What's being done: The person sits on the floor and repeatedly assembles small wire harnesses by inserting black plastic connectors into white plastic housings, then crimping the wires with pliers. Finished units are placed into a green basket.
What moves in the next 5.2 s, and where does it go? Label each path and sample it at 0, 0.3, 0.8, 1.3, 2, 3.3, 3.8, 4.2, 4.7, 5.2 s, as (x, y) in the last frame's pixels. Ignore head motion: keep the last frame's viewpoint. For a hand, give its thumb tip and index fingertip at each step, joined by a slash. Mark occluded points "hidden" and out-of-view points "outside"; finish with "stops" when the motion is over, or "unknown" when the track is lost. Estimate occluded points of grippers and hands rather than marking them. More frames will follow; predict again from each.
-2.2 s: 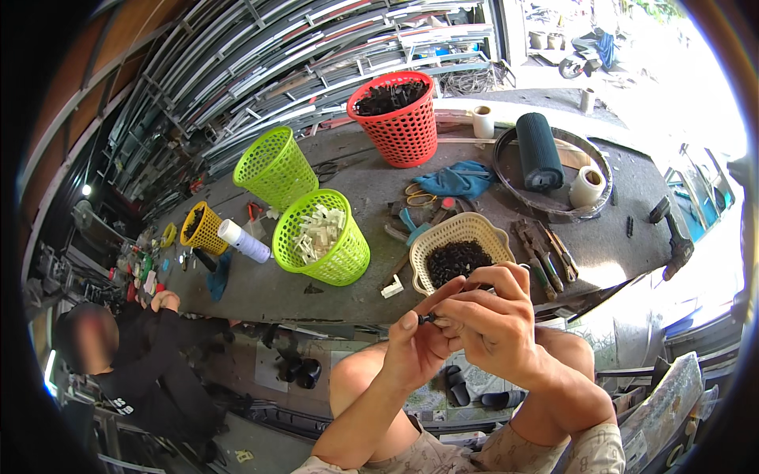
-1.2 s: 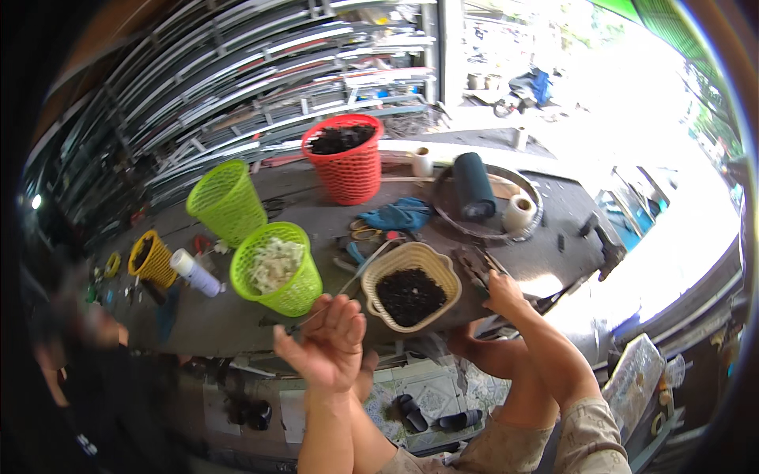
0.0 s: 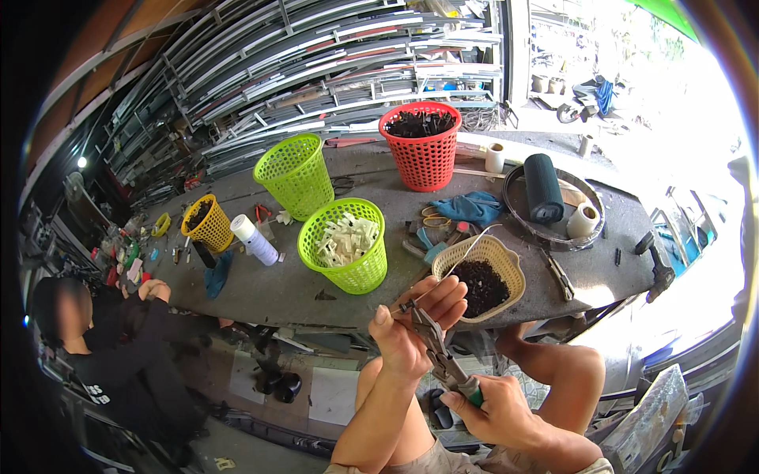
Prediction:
green-handled pliers: (445, 355) (453, 353) (437, 358) (450, 336) (462, 307) (543, 267) (540, 281) stops
thin bent wire: (464, 255) (465, 259) (469, 263) (465, 254) hidden (463, 284) stops
white plastic housing: (409, 297) (409, 297) (409, 297) (409, 297) (409, 297) (409, 297) (409, 297) (409, 297) (410, 298) (456, 318)
small black plastic connector: (406, 307) (407, 308) (401, 321) hidden hidden hidden hidden hidden (497, 319) (483, 319)
left hand: (365, 312)/(433, 278) (349, 314)/(425, 278) (352, 325)/(427, 287) (401, 295)/(440, 274) (441, 263)/(458, 266) (403, 263)/(417, 275) (446, 318)/(467, 312) (477, 336)/(481, 321) (412, 304)/(408, 291) (435, 312)/(437, 305)
right hand: (446, 399)/(466, 402) (448, 396)/(474, 402) (435, 403)/(453, 396) (439, 384)/(466, 375) (446, 339)/(452, 347) (530, 287)/(545, 296) (499, 320)/(501, 299) (488, 345)/(487, 327) (491, 326)/(498, 311) (483, 330)/(491, 309)

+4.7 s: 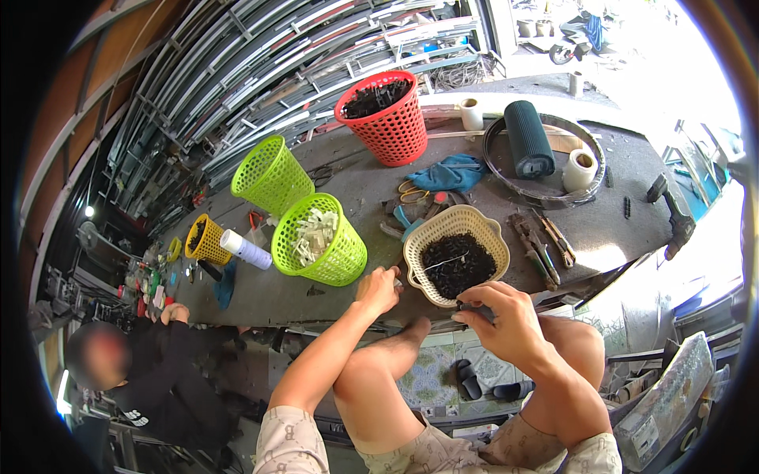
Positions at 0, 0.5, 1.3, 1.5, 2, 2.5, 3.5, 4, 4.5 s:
white plastic housing: (396, 282) (416, 311) (421, 320) (421, 321) (425, 320) (425, 327) (391, 309) hidden hidden
small black plastic connector: (465, 307) (439, 313) (432, 319) (431, 321) (434, 319) (430, 329) (392, 313) hidden hidden
left hand: (399, 287)/(395, 274) (391, 307)/(396, 298) (410, 321)/(421, 316) (407, 320)/(420, 315) (409, 320)/(421, 316) (412, 324)/(422, 318) (367, 300)/(378, 291) (310, 244)/(313, 233) (332, 234)/(324, 226)
right hand: (460, 316)/(466, 298) (442, 324)/(446, 302) (437, 330)/(437, 310) (435, 330)/(437, 313) (436, 329)/(443, 318) (429, 340)/(439, 327) (448, 325)/(449, 300) (465, 307)/(468, 290) (461, 312)/(462, 297)

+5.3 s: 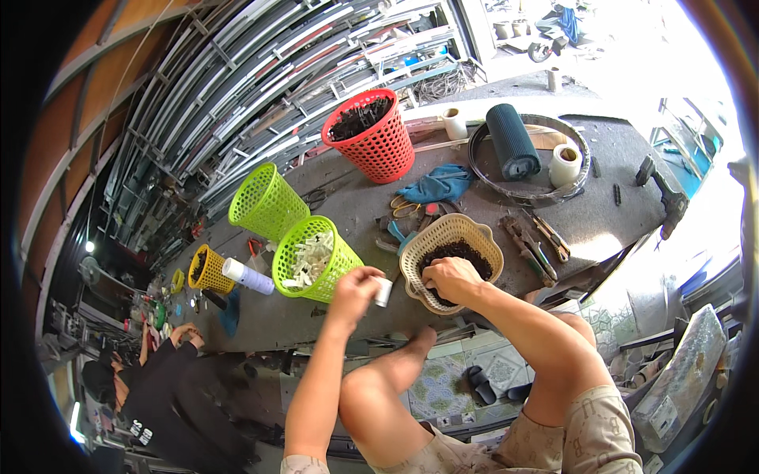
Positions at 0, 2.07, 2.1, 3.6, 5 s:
green-handled pliers: (528, 246) (528, 246) (528, 246) (528, 246) (538, 233)
thin bent wire: hidden (431, 308) (431, 308) (437, 320) (345, 315)
white plastic housing: (382, 290) (407, 301) stops
small black plastic connector: hidden (410, 308) (410, 308) (415, 320) (313, 340)
left hand: (373, 281)/(377, 276) (391, 308)/(411, 299) (392, 308)/(411, 299) (401, 324)/(416, 310) (297, 347)/(327, 313)
right hand: (432, 286)/(428, 279) (452, 308)/(444, 301) (452, 308)/(444, 301) (455, 319)/(446, 314) (544, 261)/(554, 249)

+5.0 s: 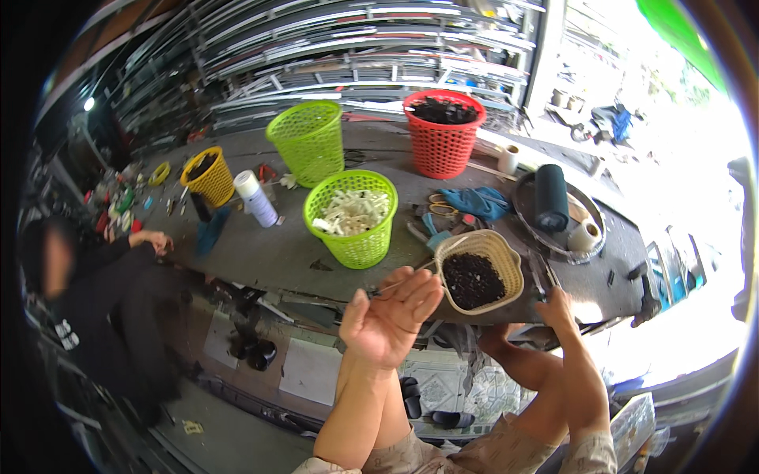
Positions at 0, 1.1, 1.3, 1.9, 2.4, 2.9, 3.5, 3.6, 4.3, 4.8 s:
green-handled pliers: (541, 280) (451, 358) (453, 357) (457, 344) (460, 337) (453, 308) (458, 304) (475, 300) (541, 287) (541, 287)
thin bent wire: (409, 277) (486, 280) (485, 280) (484, 272) (488, 278) (470, 264) (459, 287) stops
small black plastic connector: (372, 292) (432, 317) (434, 317) (441, 311) hidden hidden hidden hidden hidden hidden
left hand: (346, 293)/(403, 268) (412, 318)/(456, 296) (416, 318)/(456, 298) (427, 311)/(459, 291) (444, 300)/(467, 290) (438, 243)/(450, 270) (426, 253)/(441, 267) (421, 252)/(433, 266) (442, 313)/(460, 317) (458, 336)/(469, 332)
right hand: (539, 303)/(549, 298) (446, 398)/(464, 397) (447, 397)/(466, 390) (456, 377)/(463, 373) (439, 367)/(448, 370) (443, 343)/(450, 354) (451, 337)/(464, 353) (469, 329)/(478, 346) (474, 340)/(482, 313) (460, 358)/(461, 338)

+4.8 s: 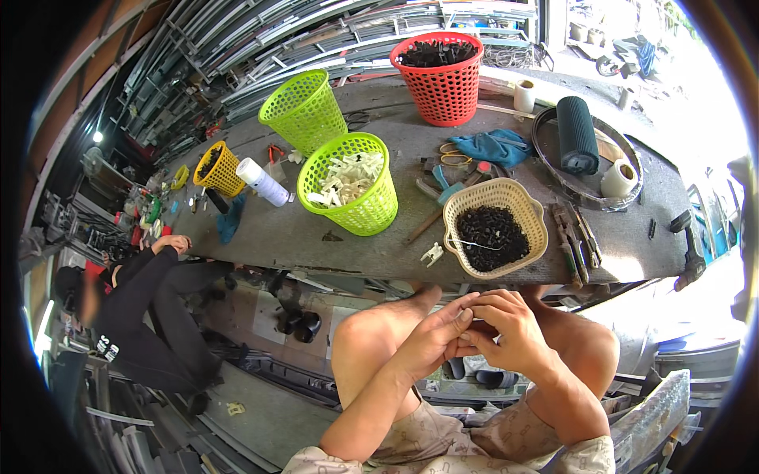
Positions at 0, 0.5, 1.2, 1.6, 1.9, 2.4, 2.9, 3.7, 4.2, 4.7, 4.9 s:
white plastic housing: (432, 254) (436, 240) (475, 291) (469, 294) (466, 295) (466, 293) (466, 301) (473, 298) (468, 299) stops
small black plastic connector: hidden (513, 276) (482, 295) (475, 299) (473, 299) (474, 298) (473, 305) (470, 300) stops
left hand: (465, 309)/(482, 300) (440, 258)/(428, 236) (449, 292)/(460, 263) (448, 289)/(455, 266) (448, 291)/(453, 267) (449, 290)/(451, 266) (454, 297)/(457, 275) (452, 293)/(458, 276) (455, 298)/(460, 280) (439, 289)/(457, 278) (436, 291)/(455, 278)
right hand: (468, 333)/(469, 310) (507, 288)/(519, 269) (487, 307)/(496, 286) (479, 312)/(483, 289) (478, 311)/(482, 288) (480, 310)/(482, 289) (472, 314)/(484, 296) (468, 308)/(483, 287) (465, 309)/(463, 280) (465, 316)/(470, 272) (464, 318)/(466, 276)

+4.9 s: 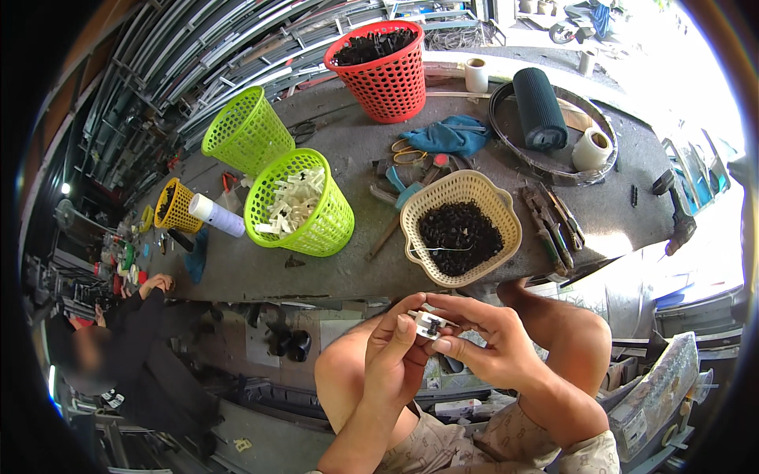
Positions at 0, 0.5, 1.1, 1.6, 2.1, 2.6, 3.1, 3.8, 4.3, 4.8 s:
thin bent wire: (448, 249) (448, 249) (448, 249) (448, 249) (448, 249) (448, 249) (448, 249) (480, 211) (508, 175) (508, 191)
left hand: (398, 319)/(420, 298) (392, 320)/(418, 296) (413, 331)/(419, 305) (417, 322)/(429, 297) (394, 307)/(403, 284) (289, 186)/(286, 170) (294, 226)/(308, 214) (330, 192)/(332, 170) (426, 226)/(431, 218) (434, 213)/(434, 207)
right hand: (434, 344)/(431, 296) (437, 347)/(432, 303) (435, 335)/(436, 308) (436, 327)/(437, 306) (448, 329)/(444, 295) (491, 291)/(492, 266) (496, 285)/(495, 272) (444, 231)/(441, 228) (519, 197)/(518, 191) (520, 213)/(516, 200)

